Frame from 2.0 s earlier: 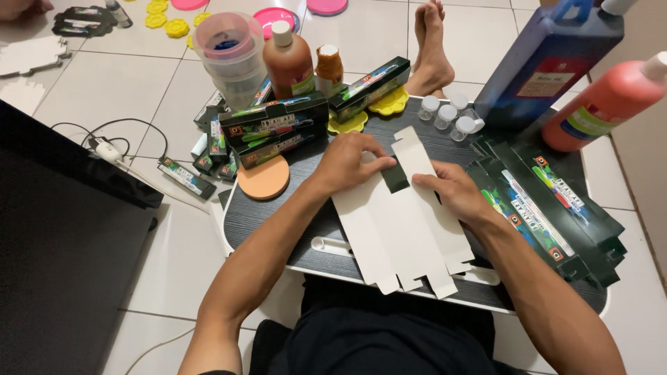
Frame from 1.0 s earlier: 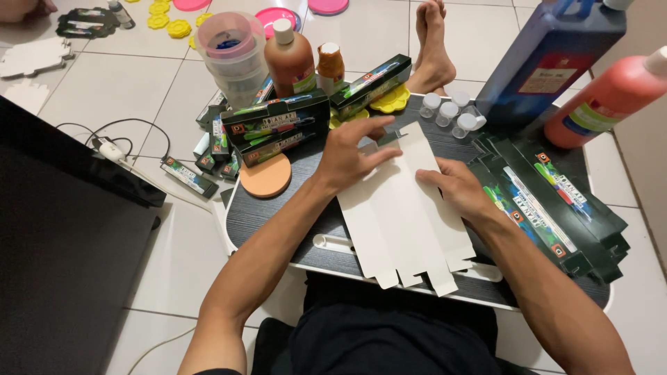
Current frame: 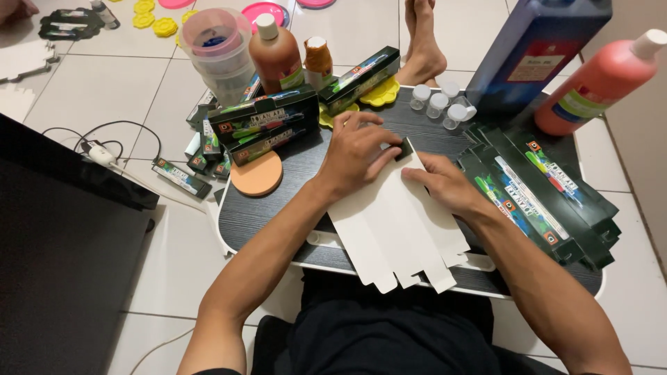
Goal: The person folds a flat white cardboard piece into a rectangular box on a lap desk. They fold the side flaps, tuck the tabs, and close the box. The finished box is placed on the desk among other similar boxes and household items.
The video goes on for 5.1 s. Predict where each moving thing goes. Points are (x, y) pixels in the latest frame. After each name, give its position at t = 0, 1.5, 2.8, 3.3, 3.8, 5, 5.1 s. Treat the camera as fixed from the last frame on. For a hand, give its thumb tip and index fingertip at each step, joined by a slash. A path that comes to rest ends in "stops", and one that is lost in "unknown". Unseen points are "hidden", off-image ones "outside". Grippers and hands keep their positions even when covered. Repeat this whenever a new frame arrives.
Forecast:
folding cardboard box, white inside and dark green printed outside: (396, 219) (410, 169) (395, 209) (395, 211) (387, 218) (400, 220) (400, 220)
left hand: (400, 149)/(398, 141) (381, 141)/(362, 101) (387, 140)/(384, 127) (384, 141)/(387, 138) (394, 143)/(391, 146) (397, 163)/(390, 158) (397, 166)/(386, 164)
right hand: (404, 170)/(405, 177) (466, 129)/(466, 125) (415, 182)/(403, 167) (416, 178)/(407, 167) (405, 183)/(400, 177) (423, 144)/(422, 147) (420, 145)/(420, 148)

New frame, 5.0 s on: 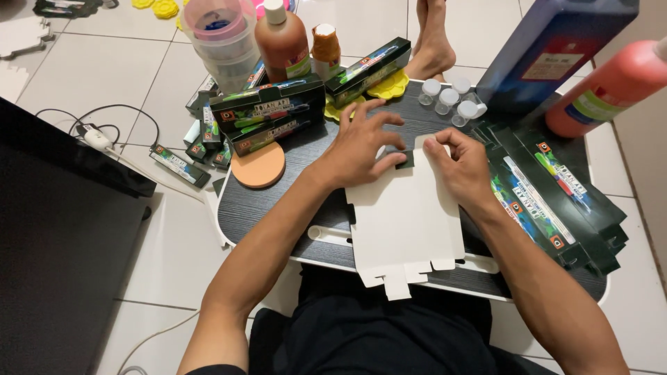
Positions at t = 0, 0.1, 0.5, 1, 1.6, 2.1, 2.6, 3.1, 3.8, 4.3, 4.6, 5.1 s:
folding cardboard box, white inside and dark green printed outside: (404, 217) (404, 217) (407, 223) (412, 201) (418, 204) (416, 209) (417, 207) (421, 200) (421, 209) (418, 211) (415, 209) (404, 183)
left hand: (405, 158)/(397, 152) (405, 161)/(394, 158) (403, 162)/(394, 161) (388, 151)/(379, 85) (402, 177)/(406, 143) (395, 152)/(398, 138) (399, 151)/(401, 131) (383, 137)/(384, 120) (402, 159)/(402, 142) (394, 150)/(391, 146) (404, 165)/(401, 133) (391, 117)/(384, 104)
right hand: (431, 140)/(429, 143) (428, 140)/(428, 143) (413, 158)/(414, 154) (426, 146)/(429, 141) (435, 138)/(439, 137) (429, 144)/(431, 142) (431, 142)/(434, 140) (443, 136)/(446, 131) (426, 139)/(431, 138) (427, 138)/(428, 137) (428, 135)/(431, 135) (436, 136)/(440, 127)

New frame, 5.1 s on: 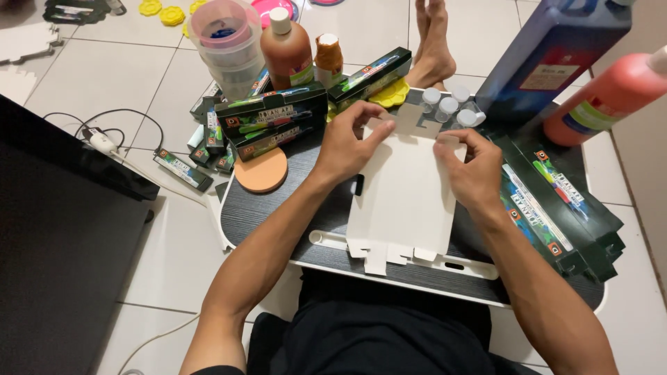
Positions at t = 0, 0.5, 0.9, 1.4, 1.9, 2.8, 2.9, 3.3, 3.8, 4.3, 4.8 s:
folding cardboard box, white inside and dark green printed outside: (404, 190) (408, 206) (407, 207) (419, 210) (421, 207) (423, 211) (425, 210) (430, 214) (426, 214) stops
left hand: (392, 125)/(385, 112) (397, 133)/(391, 130) (388, 143)/(388, 127) (411, 146)/(409, 127) (415, 143)/(409, 130) (416, 149)/(411, 145) (416, 148)/(410, 144) (418, 151)/(412, 150) (417, 152)/(409, 150) (416, 148)/(408, 129) (415, 144)/(415, 140)
right hand: (437, 144)/(440, 135) (427, 150)/(431, 141) (431, 149)/(435, 141) (433, 150)/(436, 141) (438, 147)/(439, 138) (433, 150)/(434, 141) (433, 151)/(433, 142) (435, 150)/(436, 142) (427, 152)/(423, 144) (425, 150)/(422, 144) (425, 149)/(428, 141)

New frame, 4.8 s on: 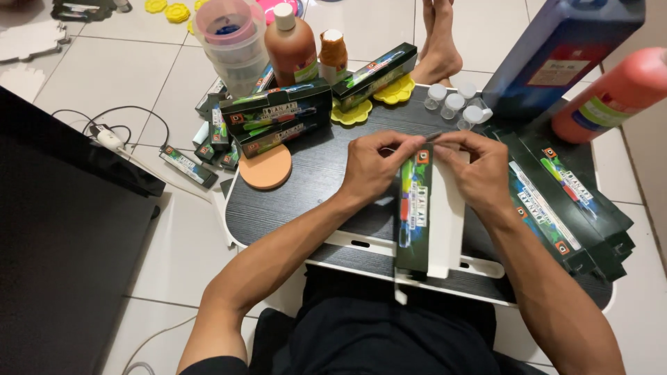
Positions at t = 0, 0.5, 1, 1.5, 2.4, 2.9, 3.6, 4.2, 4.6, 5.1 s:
folding cardboard box, white inside and dark green printed outside: (426, 210) (432, 217) (437, 173) (435, 171) (434, 101) (449, 105) (450, 107) (399, 143) (394, 143) (410, 168)
left hand: (420, 140)/(420, 136) (421, 158)/(420, 148) (402, 130)/(399, 120) (400, 130)/(396, 116) (409, 136)/(390, 109) (429, 160)/(425, 147) (433, 166)/(434, 161) (402, 113)/(376, 76) (399, 120)/(378, 88) (418, 142)/(400, 97)
right hand: (430, 145)/(433, 137) (437, 146)/(438, 140) (428, 173)/(437, 156) (424, 171)/(429, 144) (477, 139)/(490, 135) (434, 152)/(438, 154) (435, 165)/(437, 171) (412, 203)/(416, 213) (410, 196)/(403, 193) (434, 118)/(429, 104)

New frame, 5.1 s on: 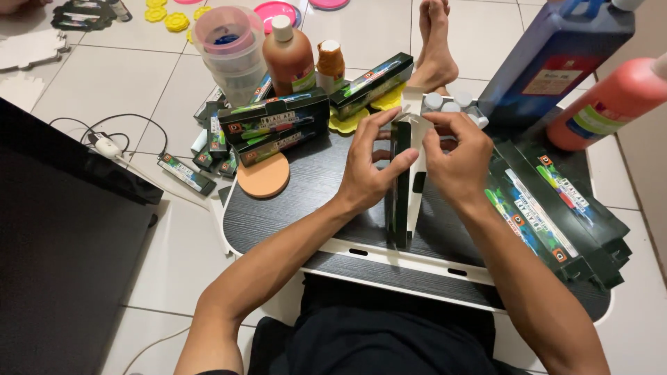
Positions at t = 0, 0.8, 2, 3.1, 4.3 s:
folding cardboard box, white inside and dark green printed outside: (406, 177) (412, 192) (422, 201) (429, 201) (411, 203)
left hand: (414, 152)/(396, 108) (406, 144)/(405, 119) (403, 142)/(404, 134) (406, 145)/(404, 141) (407, 140)/(408, 131)
right hand: (430, 127)/(425, 114) (435, 129)/(430, 126) (415, 144)/(410, 135) (412, 150)/(411, 141) (409, 147)/(415, 136)

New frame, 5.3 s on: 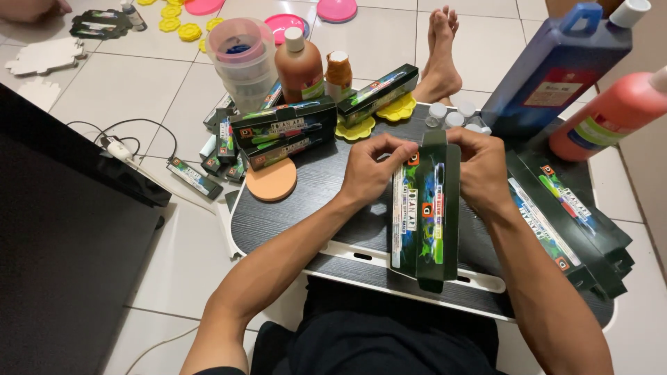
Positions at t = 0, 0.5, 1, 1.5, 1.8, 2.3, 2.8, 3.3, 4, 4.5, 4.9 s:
folding cardboard box, white inside and dark green printed outside: (425, 211) (441, 219) (446, 159) (438, 136) (435, 130) (441, 128) (413, 176) (414, 170) (417, 160) stops
left hand: (415, 146)/(414, 143) (414, 158)/(417, 154) (393, 143)/(384, 128) (420, 176)/(410, 164) (424, 179)/(424, 173) (446, 218)/(429, 187) (384, 142)/(373, 124) (372, 146)/(367, 138) (368, 152)/(366, 141) (363, 153)/(365, 149) (363, 150)/(366, 144)
right hand: (419, 161)/(427, 150) (424, 159)/(432, 162) (498, 125)/(463, 130) (470, 149)/(456, 168) (435, 176)/(437, 169) (439, 183)/(445, 183) (452, 209)/(443, 214) (458, 202)/(453, 200) (466, 175)/(488, 160) (466, 167)/(481, 145) (465, 168)/(475, 149)

